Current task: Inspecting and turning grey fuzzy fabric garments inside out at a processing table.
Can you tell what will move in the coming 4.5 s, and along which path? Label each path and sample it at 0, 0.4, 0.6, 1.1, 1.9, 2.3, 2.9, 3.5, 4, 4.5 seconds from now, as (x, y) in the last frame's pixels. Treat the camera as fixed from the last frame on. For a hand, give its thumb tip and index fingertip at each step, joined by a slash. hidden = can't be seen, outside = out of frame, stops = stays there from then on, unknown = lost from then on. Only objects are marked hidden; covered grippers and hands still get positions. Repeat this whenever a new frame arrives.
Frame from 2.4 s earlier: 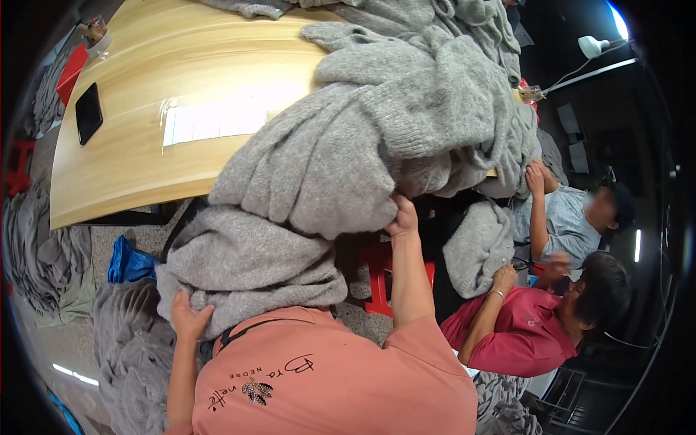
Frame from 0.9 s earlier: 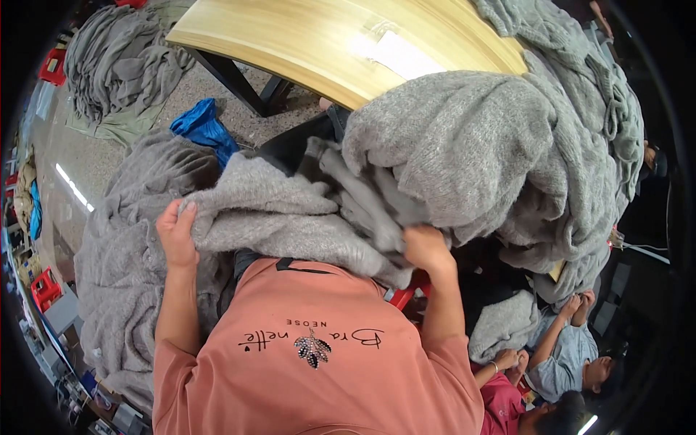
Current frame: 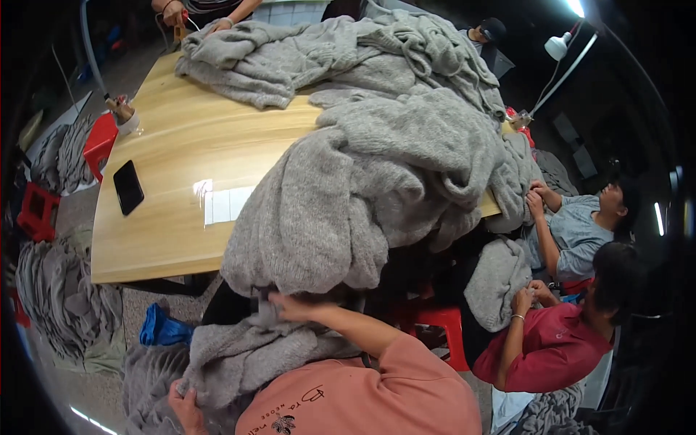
grey fuzzy sweater: (261, 350) (262, 337) (263, 339) (259, 341) (249, 347) (247, 340) (248, 343) (265, 330) (262, 328) (261, 323)
left hand: (193, 388)/(188, 380) (267, 360)/(271, 350) (258, 356)/(260, 349) (213, 355)/(212, 349) (234, 356)/(232, 348) (257, 361)/(254, 357) (241, 348)/(239, 345) (248, 354)/(251, 349) (249, 358)/(253, 354) (245, 354)/(247, 349)
right hand: (279, 314)/(271, 302) (299, 349)/(285, 341) (290, 353)/(281, 344) (307, 324)/(295, 305) (288, 392)/(270, 385) (257, 360)/(251, 355) (276, 350)/(260, 344) (261, 359)/(259, 357) (260, 355)/(260, 348) (256, 348)/(261, 345)

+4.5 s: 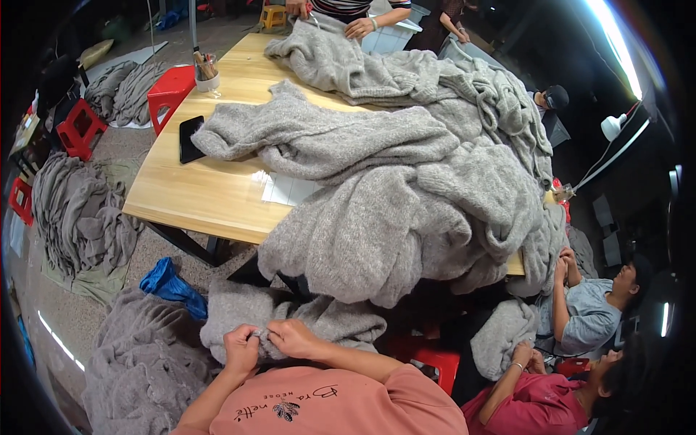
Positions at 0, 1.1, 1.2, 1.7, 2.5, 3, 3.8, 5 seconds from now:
grey fuzzy sweater: (283, 313) (269, 323) (265, 325) (262, 319) (269, 329) (259, 327) (259, 320) (259, 319)
left hand: (255, 336)/(259, 333) (251, 322)/(250, 320) (257, 332)/(254, 328) (270, 338)/(267, 338) (224, 324)/(227, 325) (242, 327)/(244, 325) (261, 334)/(262, 336) (257, 326)/(257, 325)
right hand: (269, 335)/(275, 334) (295, 298)/(291, 299) (294, 310)/(287, 292) (270, 328)/(269, 328) (297, 320)/(291, 307) (304, 340)/(292, 334) (277, 339)/(271, 336) (272, 331)/(272, 329)

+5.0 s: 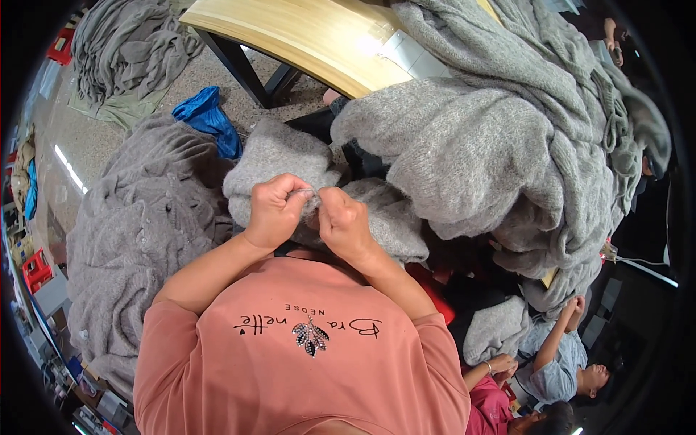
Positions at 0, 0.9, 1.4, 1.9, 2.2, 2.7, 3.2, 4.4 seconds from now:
grey fuzzy sweater: (313, 185) (313, 182) (312, 193) (312, 190) (312, 196) (315, 194) (311, 199) (313, 183)
left hand: (306, 193)/(307, 192) (300, 196)/(308, 192) (287, 184)/(287, 181) (313, 224)/(310, 223) (306, 209)/(301, 206) (311, 206)/(300, 214) (246, 172)/(247, 172) (300, 204)/(304, 200)
right hand: (322, 206)/(323, 204) (325, 212)/(322, 205) (361, 193)/(362, 183) (316, 206)/(318, 208) (324, 202)/(327, 206) (316, 202)/(317, 207) (353, 197)/(349, 188) (316, 212)/(313, 205)

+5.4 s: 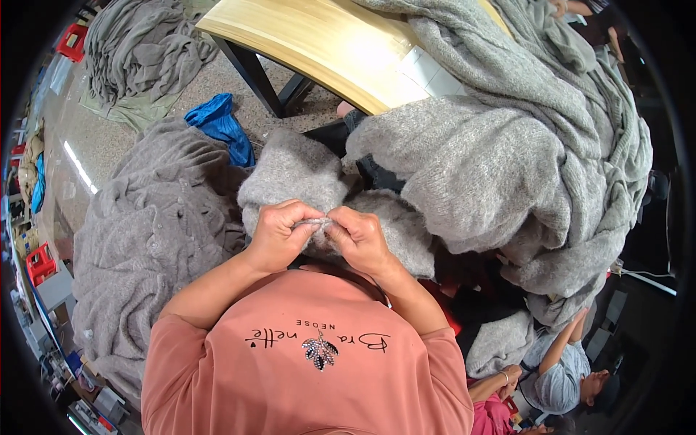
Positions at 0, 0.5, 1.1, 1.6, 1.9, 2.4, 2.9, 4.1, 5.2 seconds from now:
grey fuzzy sweater: (324, 198) (323, 203) (321, 198) (319, 205) (327, 198) (327, 215) (330, 205) (324, 203) (324, 204)
left hand: (314, 227)/(318, 219) (311, 222)/(320, 219) (326, 222)/(331, 216) (313, 220)/(312, 219) (321, 231)/(318, 230) (270, 202)/(277, 197) (322, 225)/(324, 225) (314, 219)/(319, 219) (189, 119)/(183, 95)
right hand: (328, 228)/(329, 225) (339, 226)/(338, 225) (352, 213)/(351, 210) (346, 220)/(346, 201) (318, 224)/(323, 224) (384, 209)/(380, 201) (339, 235)/(334, 230) (334, 233)/(331, 230) (357, 243)/(363, 239)

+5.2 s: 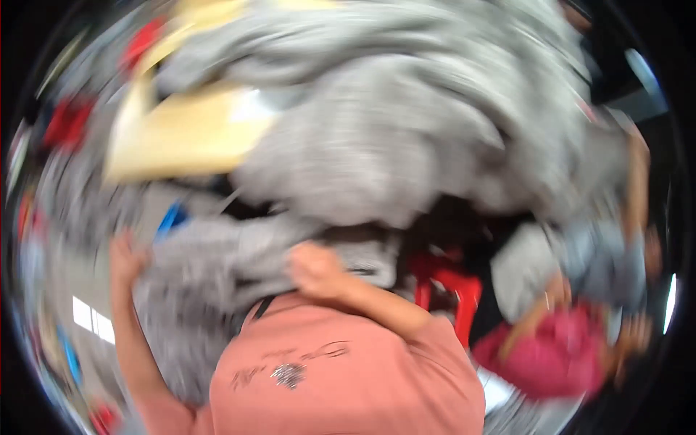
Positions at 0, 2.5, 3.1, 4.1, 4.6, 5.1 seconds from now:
grey fuzzy sweater: (326, 41) (227, 198) (252, 226) (282, 206) (288, 250) (277, 249)
right hand: (292, 272)/(295, 266) (328, 213)/(311, 217) (292, 215)/(284, 197) (310, 294)/(316, 269) (305, 292)/(296, 260) (310, 284)/(309, 256)

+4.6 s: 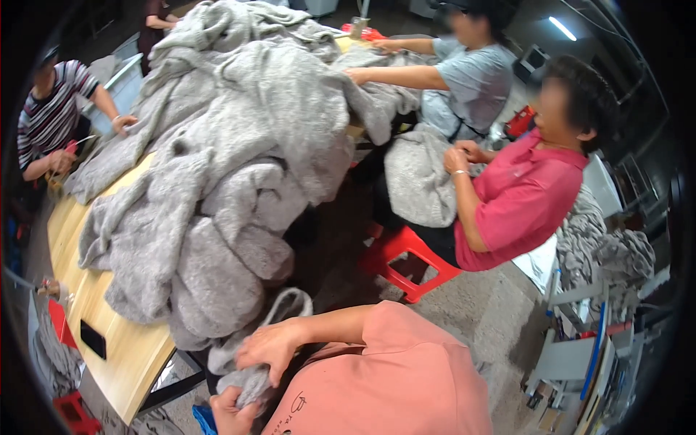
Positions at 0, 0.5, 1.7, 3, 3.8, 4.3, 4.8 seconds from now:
grey fuzzy sweater: (250, 364) (239, 373) (249, 385) (241, 390) (246, 385) (229, 391) (227, 393)
left hand: (257, 402)/(247, 398) (255, 410)/(240, 408) (248, 393)/(240, 396) (250, 386)/(249, 386) (223, 396)/(222, 392) (212, 405)/(206, 399) (233, 392)/(233, 389)
right hand: (282, 378)/(256, 366) (280, 371)/(265, 355) (263, 331)/(257, 331) (237, 378)/(237, 378) (288, 371)/(284, 363) (272, 361)/(253, 370) (243, 389)/(235, 392)

